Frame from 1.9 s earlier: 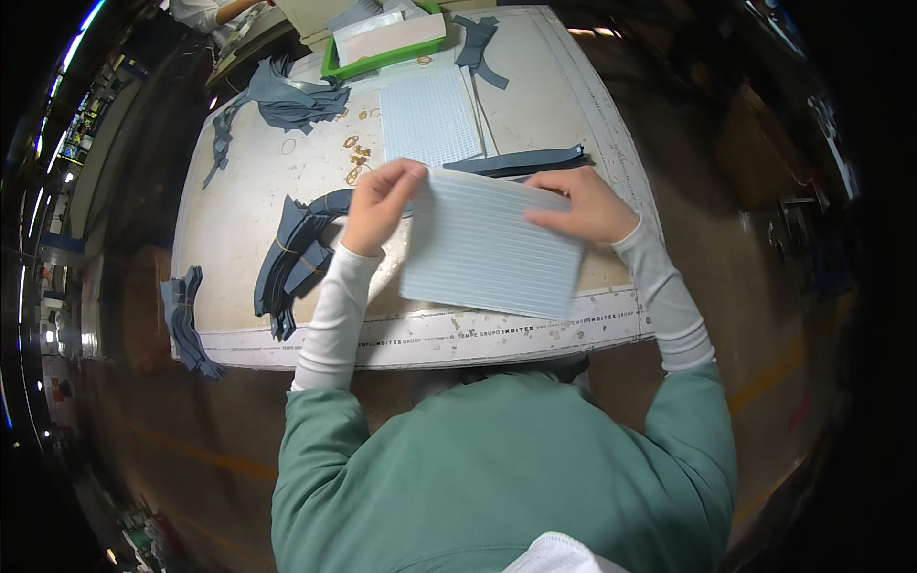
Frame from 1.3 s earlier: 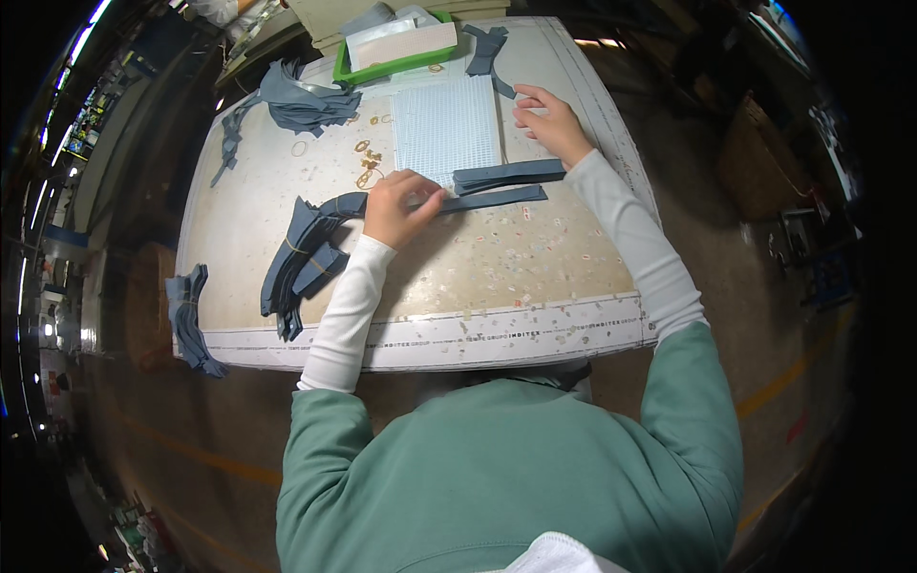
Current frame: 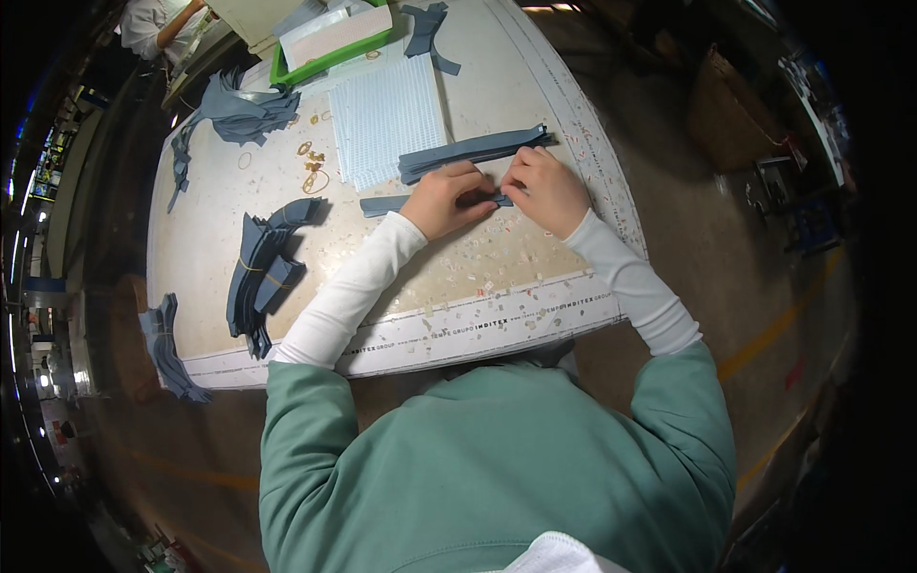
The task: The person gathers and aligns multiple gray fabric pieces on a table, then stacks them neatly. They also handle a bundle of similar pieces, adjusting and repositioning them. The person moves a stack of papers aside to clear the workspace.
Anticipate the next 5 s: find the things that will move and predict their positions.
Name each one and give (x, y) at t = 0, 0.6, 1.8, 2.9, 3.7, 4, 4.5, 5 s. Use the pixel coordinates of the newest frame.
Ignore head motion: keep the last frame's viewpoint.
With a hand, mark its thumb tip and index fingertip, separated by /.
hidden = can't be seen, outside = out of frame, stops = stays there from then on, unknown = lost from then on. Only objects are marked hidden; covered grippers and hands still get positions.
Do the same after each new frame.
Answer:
single gray fabric strip: (434, 203) (436, 203) (432, 203) (436, 203) (476, 143) hidden hidden hidden
stack of narrow gray fabric strips: (474, 150) (474, 150) (474, 150) (474, 150) (476, 150) (476, 151) (483, 170) (485, 178)
left hand: (489, 208)/(487, 190) (488, 207)/(490, 192) (489, 204)/(495, 186) (482, 208)/(480, 188) (436, 154)/(446, 133) (502, 137)/(495, 127) (526, 159)/(510, 141) (517, 160)/(508, 145)
right hand: (506, 187)/(512, 185) (514, 190)/(513, 184) (514, 185)/(509, 158) (499, 208)/(498, 193) (541, 138)/(528, 136) (549, 142)/(529, 140) (557, 168)/(553, 153) (545, 169)/(551, 161)

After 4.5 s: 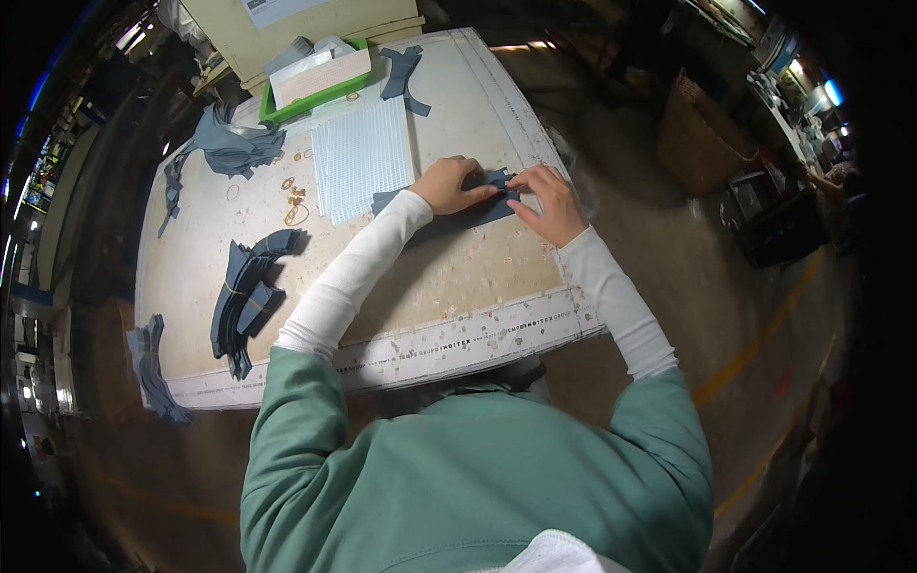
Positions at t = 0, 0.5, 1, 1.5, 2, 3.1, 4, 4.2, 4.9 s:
stack of narrow gray fabric strips: (450, 205) (452, 212) (452, 210) (443, 221) (443, 206) (432, 210) (433, 203) stops
left hand: (489, 193)/(476, 176) (482, 194)/(474, 180) (470, 180)/(470, 175) (468, 202)/(461, 190) (464, 201)/(459, 179) (462, 198)/(460, 177) (454, 194)/(454, 172) (452, 193)/(451, 171) (466, 194)/(462, 172)
right hand: (518, 199)/(514, 185) (507, 201)/(512, 193) (492, 173)/(502, 173) (481, 200)/(485, 189) (475, 197)/(470, 174) (471, 205)/(484, 159) (468, 264)/(470, 230) (468, 257)/(466, 233) (483, 256)/(483, 236)

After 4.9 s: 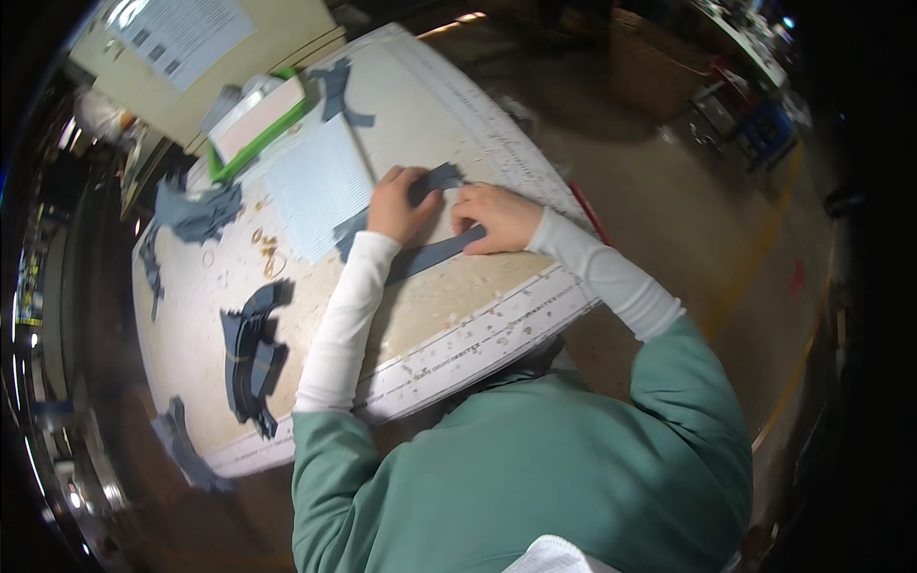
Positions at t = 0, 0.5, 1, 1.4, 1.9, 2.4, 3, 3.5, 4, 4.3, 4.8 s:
stack of narrow gray fabric strips: (401, 212) (405, 220) (408, 221) (416, 220) (412, 227) (407, 233) (400, 246) (336, 225) (292, 272) (317, 261) (369, 262)
left hand: (434, 193)/(424, 172) (442, 200)/(433, 179) (453, 220)/(436, 192) (452, 222)/(437, 194) (454, 236)/(442, 201) (441, 251)/(424, 205) (437, 256)/(421, 224) (350, 236)/(340, 207) (267, 272)/(301, 223) (293, 251)/(323, 215) (359, 232)/(368, 216)
right hand: (469, 252)/(463, 231) (468, 250)/(465, 233) (461, 219)/(446, 177) (470, 219)/(488, 154) (463, 233)/(467, 165) (460, 248)/(473, 184) (446, 246)/(446, 177) (390, 170)/(380, 162) (289, 262)/(285, 256) (310, 195)/(303, 188) (358, 256)/(322, 197)

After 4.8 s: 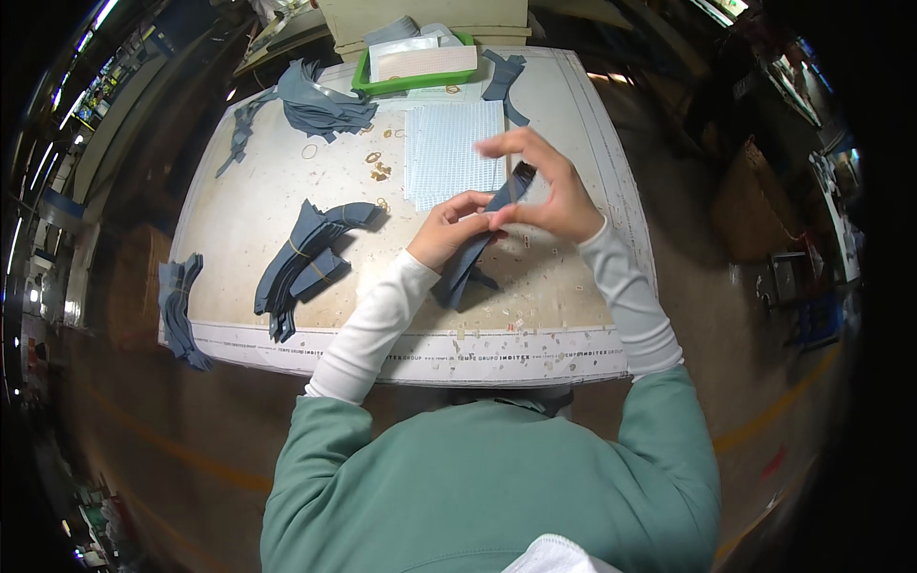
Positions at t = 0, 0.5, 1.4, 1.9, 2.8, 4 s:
stack of narrow gray fabric strips: (483, 236) (473, 259) (446, 221) (517, 196) (582, 246) (582, 246)
bundle of wide gray fabric pieces: (288, 255) (288, 255) (288, 255) (288, 255) (479, 256) (473, 301)
bundle of curved gray fabric pieces: (317, 258) (317, 258) (317, 258) (317, 258) (317, 258) (300, 232)
yellow rubber band: (496, 193) (474, 257) (452, 197) (518, 167) (550, 218) (550, 218)
left hand: (485, 207)/(494, 199) (482, 224)/(492, 221) (452, 203)/(445, 193) (406, 211)/(373, 160) (410, 225)/(384, 189) (334, 221)/(325, 199)
right hand: (493, 225)/(485, 160) (469, 290)/(463, 253) (492, 147)/(494, 143) (503, 214)/(496, 169) (474, 308)/(476, 258) (483, 286)/(493, 249)

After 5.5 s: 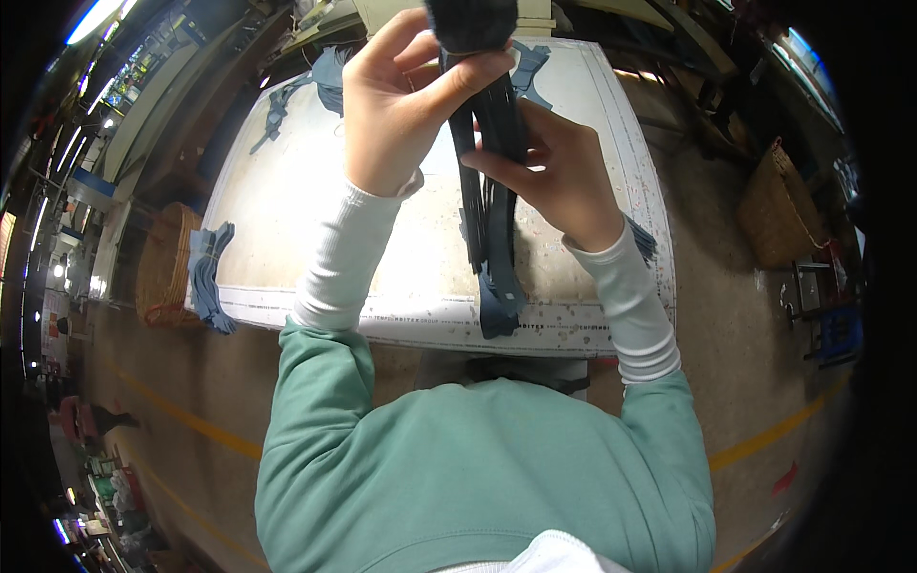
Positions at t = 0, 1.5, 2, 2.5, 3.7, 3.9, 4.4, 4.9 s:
stack of narrow gray fabric strips: (640, 239) (640, 239) (640, 239) (640, 239) (598, 223) (608, 227) (518, 277) (524, 288)
bundle of wide gray fabric pieces: (497, 279) (497, 279) (497, 279) (497, 279) (497, 279) (497, 279) (497, 279) (507, 234)
bundle of curved gray fabric pieces: (484, 115) (460, 87) (528, 22) (555, 150) (539, 274) (539, 274) (539, 274) (550, 242)
yellow rubber band: hidden hidden hidden hidden (574, 190) (585, 198) (518, 225) (528, 235)
left hand: (468, 62)/(465, 30) (375, 20)/outside (492, 53)/outside (573, 208)/(577, 179) (465, 282)/(461, 255) (454, 280)/(456, 257) (457, 264)/(470, 258) (513, 227)/(522, 230)
right hand: (464, 165)/(490, 124) (464, 159)/(491, 108) (490, 119)/(539, 29) (589, 43)/(569, 42) (575, 213)/(596, 190) (596, 234)/(609, 221) (524, 260)/(530, 251) (537, 258)/(541, 227)

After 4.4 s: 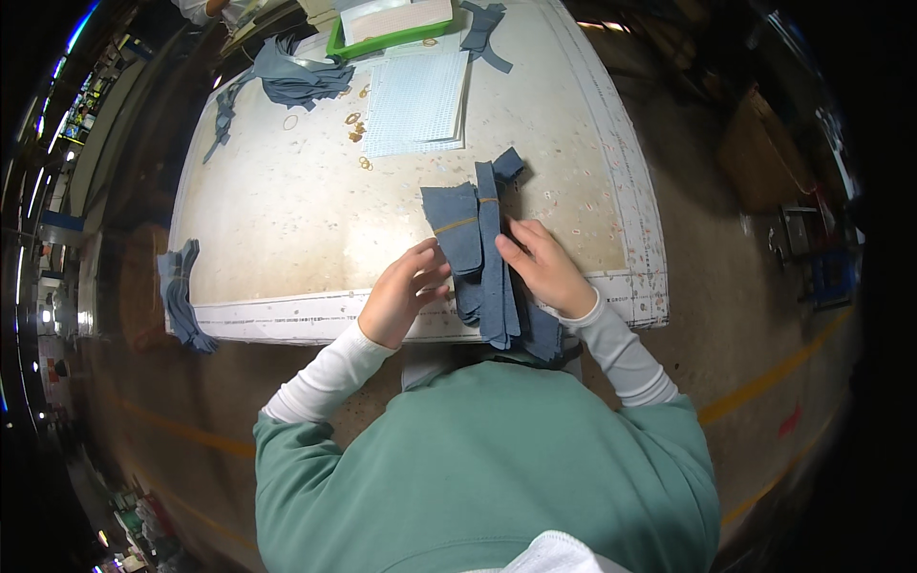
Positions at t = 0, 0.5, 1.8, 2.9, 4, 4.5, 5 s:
stack of narrow gray fabric strips: (494, 255) (501, 268) (298, 269) (361, 246) (305, 259) (361, 249) (359, 258)
bundle of wide gray fabric pieces: (457, 246) (473, 217) hidden (314, 215) hidden (314, 222) hidden
bundle of curved gray fabric pieces: (521, 279) (519, 234) (306, 229) (356, 222) (306, 226) (366, 216) (375, 262)
yellow rubber band: (487, 199) (499, 209) (264, 214) (337, 196) (280, 216) (340, 207) (352, 210)
yellow rubber band: hidden hidden hidden hidden (355, 127) (391, 189) (466, 186)
left hand: (426, 251)/(440, 240) (481, 204)/(492, 204) (269, 251)/(281, 204) (325, 229)/(369, 189) (284, 250)/(317, 198) (323, 244)/(377, 197) (338, 227)/(411, 183)
right hand: (497, 238)/(504, 225) (511, 235)/(513, 198) (380, 182)/(386, 173) (415, 146)/(403, 118) (355, 121)/(356, 118) (393, 169)/(387, 160) (508, 158)/(500, 142)

